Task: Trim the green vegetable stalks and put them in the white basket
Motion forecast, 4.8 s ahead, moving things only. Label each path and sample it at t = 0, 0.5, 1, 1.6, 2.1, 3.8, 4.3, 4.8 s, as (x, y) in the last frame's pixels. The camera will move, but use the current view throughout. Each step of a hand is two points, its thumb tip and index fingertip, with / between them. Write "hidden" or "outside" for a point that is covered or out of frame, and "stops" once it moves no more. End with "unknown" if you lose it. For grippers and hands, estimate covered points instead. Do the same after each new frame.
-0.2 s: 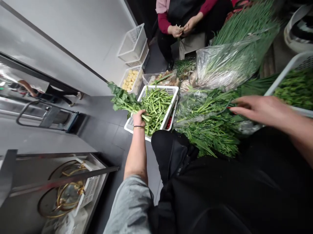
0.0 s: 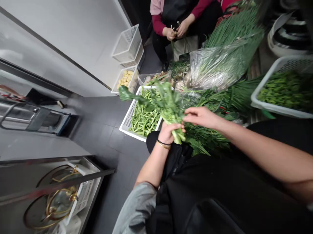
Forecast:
bunch of leafy green stalks: (167, 112) (176, 118) (167, 119) (160, 123) (169, 123) (173, 123) (172, 124) (177, 126)
left hand: (179, 124)/(179, 121) (191, 125)/(190, 125) (179, 125)/(177, 127) (172, 126)/(171, 125) (190, 134)/(189, 132) (186, 128)/(188, 132) (189, 132)/(190, 132) (187, 132)/(190, 136)
right hand: (184, 118)/(186, 119) (192, 115)/(195, 114) (192, 132)/(192, 129) (200, 133)/(208, 128) (196, 116)/(200, 126) (188, 128)/(193, 133) (199, 118)/(206, 126) (204, 138)/(201, 133)

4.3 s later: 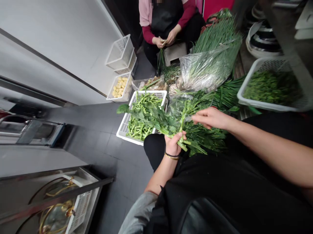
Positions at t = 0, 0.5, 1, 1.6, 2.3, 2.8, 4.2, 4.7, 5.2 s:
bunch of leafy green stalks: (167, 125) (172, 127) (173, 125) (173, 128) (171, 122) (169, 119) (170, 127) (173, 121) (162, 126)
right hand: (191, 119)/(199, 125) (197, 137)/(195, 133) (185, 124)/(191, 129) (185, 129)/(190, 132) (193, 139)/(196, 141) (176, 125)/(182, 127) (196, 146)/(196, 142) unknown

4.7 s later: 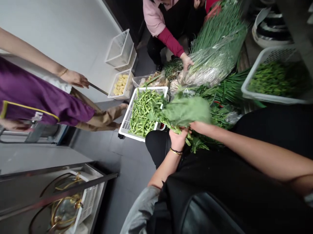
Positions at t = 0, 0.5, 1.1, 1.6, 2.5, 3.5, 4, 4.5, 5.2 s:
bunch of leafy green stalks: (174, 117) (163, 122) (132, 103) (170, 112) (170, 115) (175, 121) (176, 121) (174, 121) (173, 121)
left hand: (188, 127)/(182, 126) (176, 127)/(172, 124) (151, 109)/(147, 110) (181, 125)/(186, 121) (181, 117)/(177, 118) (180, 119)/(183, 123) (181, 120)/(183, 123) (181, 121)/(179, 124) (183, 122)/(179, 125)

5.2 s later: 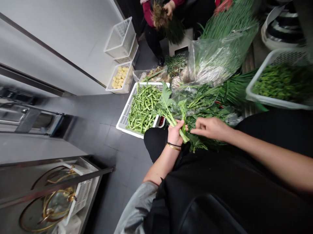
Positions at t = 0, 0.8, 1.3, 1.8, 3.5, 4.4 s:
bunch of leafy green stalks: (175, 119) (183, 119) (179, 117) (182, 120) (139, 105) (179, 117)
left hand: (186, 121)/(180, 124) (192, 126)/(188, 126) (192, 126)/(186, 127) (190, 124)/(184, 125) (152, 107)/(147, 109) (183, 118)/(185, 119)
right hand: (191, 130)/(199, 131) (190, 109)/(194, 118) (188, 121)/(198, 121) (197, 127)/(195, 126) unknown

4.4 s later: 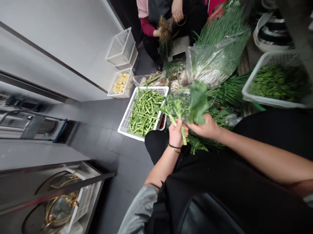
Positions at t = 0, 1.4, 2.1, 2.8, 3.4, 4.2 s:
bunch of leafy green stalks: (178, 118) (172, 120) (182, 120) (183, 123) (138, 112) (182, 122)
left hand: (181, 119)/(184, 121) (177, 121)/(180, 120) (185, 122)/(187, 123) (184, 124)/(188, 126) (148, 114)/(146, 115) (177, 119)/(184, 128)
right hand: (187, 124)/(190, 126) (203, 134)/(215, 133) (187, 113)/(192, 118) (188, 115)/(195, 121) (198, 131)/(193, 124) (189, 123)/(192, 126)

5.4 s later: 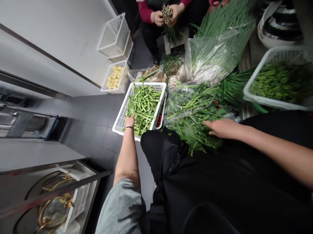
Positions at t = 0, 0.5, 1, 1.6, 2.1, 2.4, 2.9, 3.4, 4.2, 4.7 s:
bunch of leafy green stalks: hidden (187, 94) (191, 96) (198, 81) (186, 116) (187, 129) (178, 134) (173, 131) (166, 134) (122, 107)
left hand: (136, 111)/(137, 112) (182, 117)/(183, 114) (180, 110)/(182, 108) (198, 118)/(194, 113) (193, 125)/(191, 121) (192, 129)/(192, 126) (189, 128)/(185, 125) (189, 127)/(183, 125) (179, 127)/(176, 126) (145, 111)/(143, 111)
right hand: (212, 131)/(206, 126) (189, 133)/(186, 132) (197, 104)/(194, 101) (192, 108)/(187, 109) (191, 108)/(195, 110) (194, 114)/(190, 112) (191, 118)/(194, 120) (184, 110)/(189, 116) (184, 117)/(189, 121) (193, 129)/(199, 132)

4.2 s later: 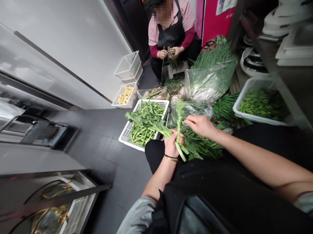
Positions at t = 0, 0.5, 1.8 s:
bunch of leafy green stalks: (166, 129) (137, 115) (169, 129)
left hand: (178, 133)/(176, 134) (152, 121)/(150, 121) (181, 130)/(176, 131)
right hand: (182, 125)/(186, 129) (191, 137)/(196, 140) (182, 135)/(186, 138)

